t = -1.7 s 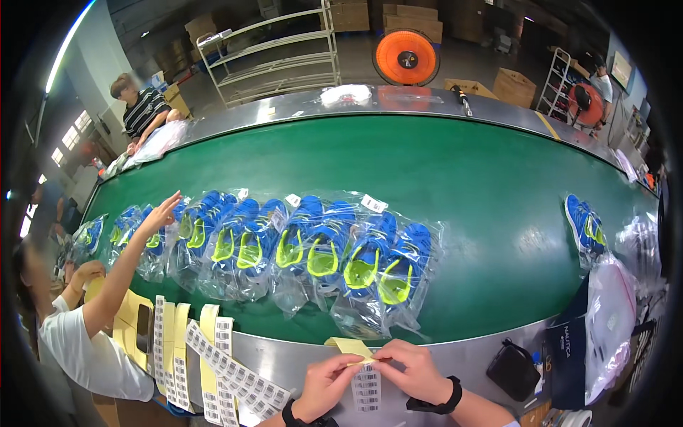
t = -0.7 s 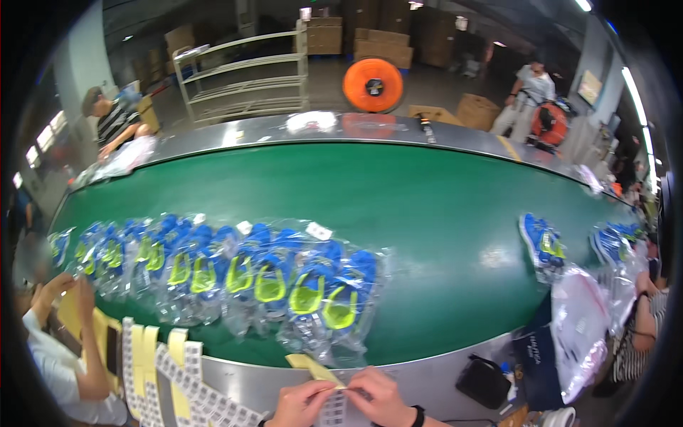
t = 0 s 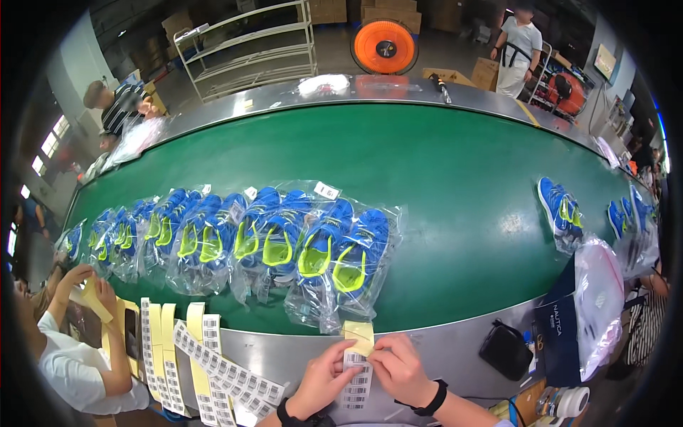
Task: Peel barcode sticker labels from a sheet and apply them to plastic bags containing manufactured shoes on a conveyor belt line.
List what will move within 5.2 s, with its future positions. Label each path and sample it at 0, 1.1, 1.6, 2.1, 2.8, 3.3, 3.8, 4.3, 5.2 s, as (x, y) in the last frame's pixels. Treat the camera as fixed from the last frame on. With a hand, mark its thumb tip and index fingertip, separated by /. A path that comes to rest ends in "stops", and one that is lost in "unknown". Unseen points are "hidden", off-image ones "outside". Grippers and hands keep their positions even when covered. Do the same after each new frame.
yellow barcode label strip: (357, 354) (349, 352) (353, 353) (353, 350) (369, 341) (369, 349) (385, 352) (380, 342) (388, 342)
bagged pair of blue shoes: (561, 212) (561, 212) (561, 212) (561, 212) (568, 208) (436, 218) (391, 213) stops
white barcode sticker: (355, 359) (379, 155) (372, 164) (365, 180) (348, 177) stops
left hand: (356, 368)/(352, 344) (348, 363)/(338, 338) (350, 366)/(344, 341) (354, 363)/(346, 339) (365, 359)/(362, 342) (372, 356)/(373, 345) (386, 359)/(385, 349) (390, 356)/(390, 345) (396, 358)/(393, 331)
right hand: (375, 361)/(376, 359) (377, 189)/(394, 170) (401, 176)/(400, 174) (376, 189)/(378, 188) (539, 230)/(544, 223) (454, 263)/(449, 251) (403, 352)/(406, 347) (413, 353)/(412, 346) (412, 354)/(412, 349)

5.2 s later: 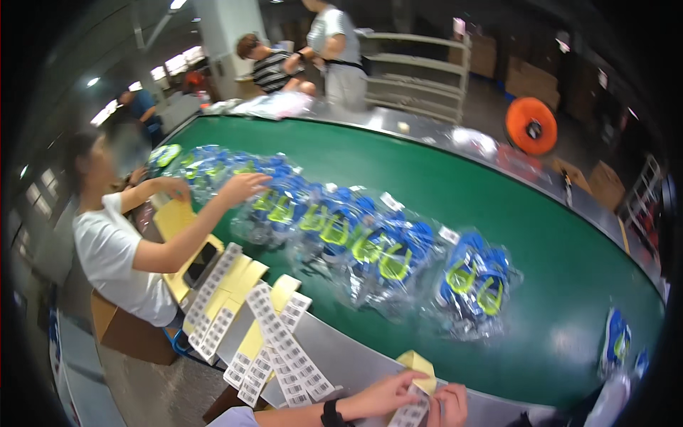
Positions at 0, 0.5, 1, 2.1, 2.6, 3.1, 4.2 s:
yellow barcode label strip: (419, 382) (398, 367) (397, 374) (412, 371) (418, 372) (422, 361) hidden
bagged pair of blue shoes: (615, 342) (615, 342) (615, 342) (615, 342) (615, 342) (613, 338) (553, 289)
white barcode sticker: hidden (534, 306) (523, 269) (496, 261) (500, 262) (500, 262) hidden
left hand: (417, 398)/(427, 376) (397, 376)/(400, 354) (393, 382)/(398, 364) (410, 387)/(415, 372) (413, 386)/(418, 371) (424, 392)/(427, 378) (435, 389)/(438, 380)
right hand: (434, 400)/(436, 396) (511, 312)/(523, 303) (501, 290)/(518, 278) (501, 263)/(502, 263) (508, 269)/(516, 263) (596, 351)/(597, 351) (451, 410)/(448, 410)

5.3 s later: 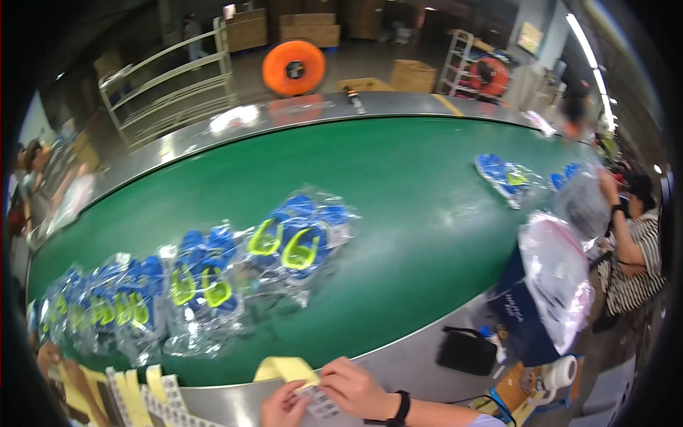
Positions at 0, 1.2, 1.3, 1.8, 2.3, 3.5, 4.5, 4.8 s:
yellow barcode label strip: (302, 378) (289, 373) (291, 372) (304, 369) (300, 370) (305, 357) (308, 370) (299, 361)
bagged pair of blue shoes: (293, 237) (293, 237) (293, 237) (293, 237) (264, 234) (221, 248) stops
bagged pair of blue shoes: (506, 177) (506, 177) (506, 177) (506, 177) (506, 177) (497, 176) (448, 182) (434, 188)
white barcode sticker: hidden (345, 226) (344, 227) (353, 226) (296, 195) (261, 205) stops
left hand: (308, 400)/(306, 382) (299, 390)/(285, 370) (300, 390)/(287, 370) (309, 385)/(296, 367) (305, 387)/(293, 369) (331, 381)/(320, 364) (323, 385)/(318, 373) (330, 378)/(323, 364)
right hand: (323, 389)/(325, 384) (355, 228)/(351, 229) (354, 229)/(352, 229) (364, 230)/(369, 231) (281, 231)/(283, 226) (488, 188)/(491, 192) (454, 195)/(451, 174) (398, 179)/(395, 180)

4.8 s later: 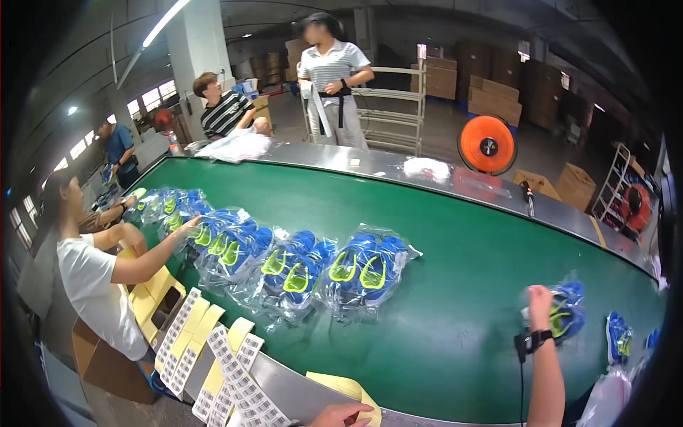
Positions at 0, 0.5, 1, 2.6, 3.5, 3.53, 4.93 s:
yellow barcode label strip: (355, 393) (373, 407) (376, 411) (364, 404) (352, 392) (351, 392) (364, 397)
bagged pair of blue shoes: (558, 310) (406, 316) (406, 316) (406, 316) (381, 301) (379, 301) (387, 293)
white barcode sticker: hidden hidden hidden outside (428, 239) (426, 238) (469, 265)
left hand: (367, 422)/(371, 409) (368, 409)/(377, 399) outside/(381, 419) outside/(374, 422) (352, 417)/(353, 398) (352, 419)/(353, 400) (359, 425)/(362, 406)
right hand: (533, 289)/(530, 288) outside outside/(396, 424) outside/(388, 424) (414, 265)/(430, 246) (412, 265)/(427, 245) (474, 269)/(472, 268)

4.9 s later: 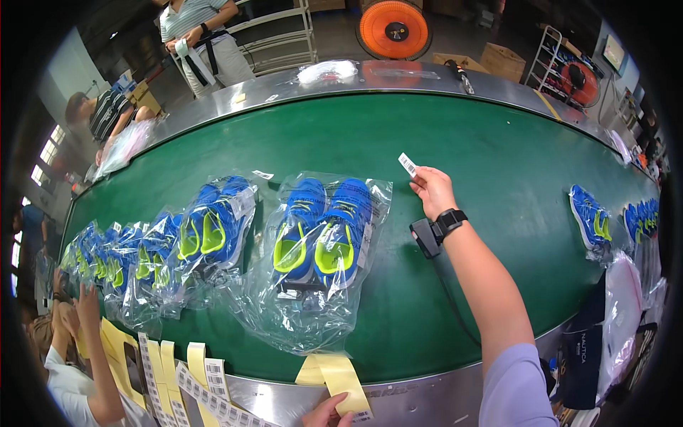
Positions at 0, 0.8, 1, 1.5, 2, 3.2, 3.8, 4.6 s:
yellow barcode label strip: (341, 381) (353, 381) (356, 381) (365, 378) (373, 378) (392, 372) (374, 374) hidden
bagged pair of blue shoes: (590, 219) (590, 219) (590, 219) (590, 219) (590, 219) (592, 220) (537, 232) hidden
white barcode sticker: (408, 164) (405, 179) (421, 140) (429, 154) (417, 180) hidden hidden hidden
left hand: (353, 413)/(344, 394) (362, 413)/(354, 395) (366, 413)/(358, 395) (375, 410)/(370, 394) (386, 411)/(382, 395) (398, 403)/(397, 388) (414, 401)/(415, 390) outside
right hand: (416, 169)/(414, 169) (384, 178)/(384, 172) (380, 184)/(385, 157) (391, 171)/(393, 162) (378, 182)/(378, 185) (562, 206)/(562, 206) (525, 237)/(521, 221) (433, 409)/(427, 403)

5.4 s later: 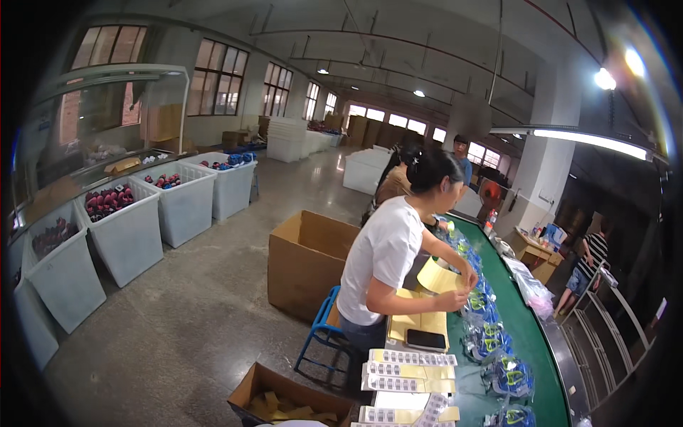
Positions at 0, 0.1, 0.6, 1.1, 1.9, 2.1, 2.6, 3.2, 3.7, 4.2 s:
yellow barcode label strip: hidden hidden hidden outside (299, 270) (265, 224) (354, 277) outside outside outside
left hand: outside outside outside outside (303, 232)/(303, 222) (258, 202)/(250, 182) (362, 274)/(367, 276) outside outside outside

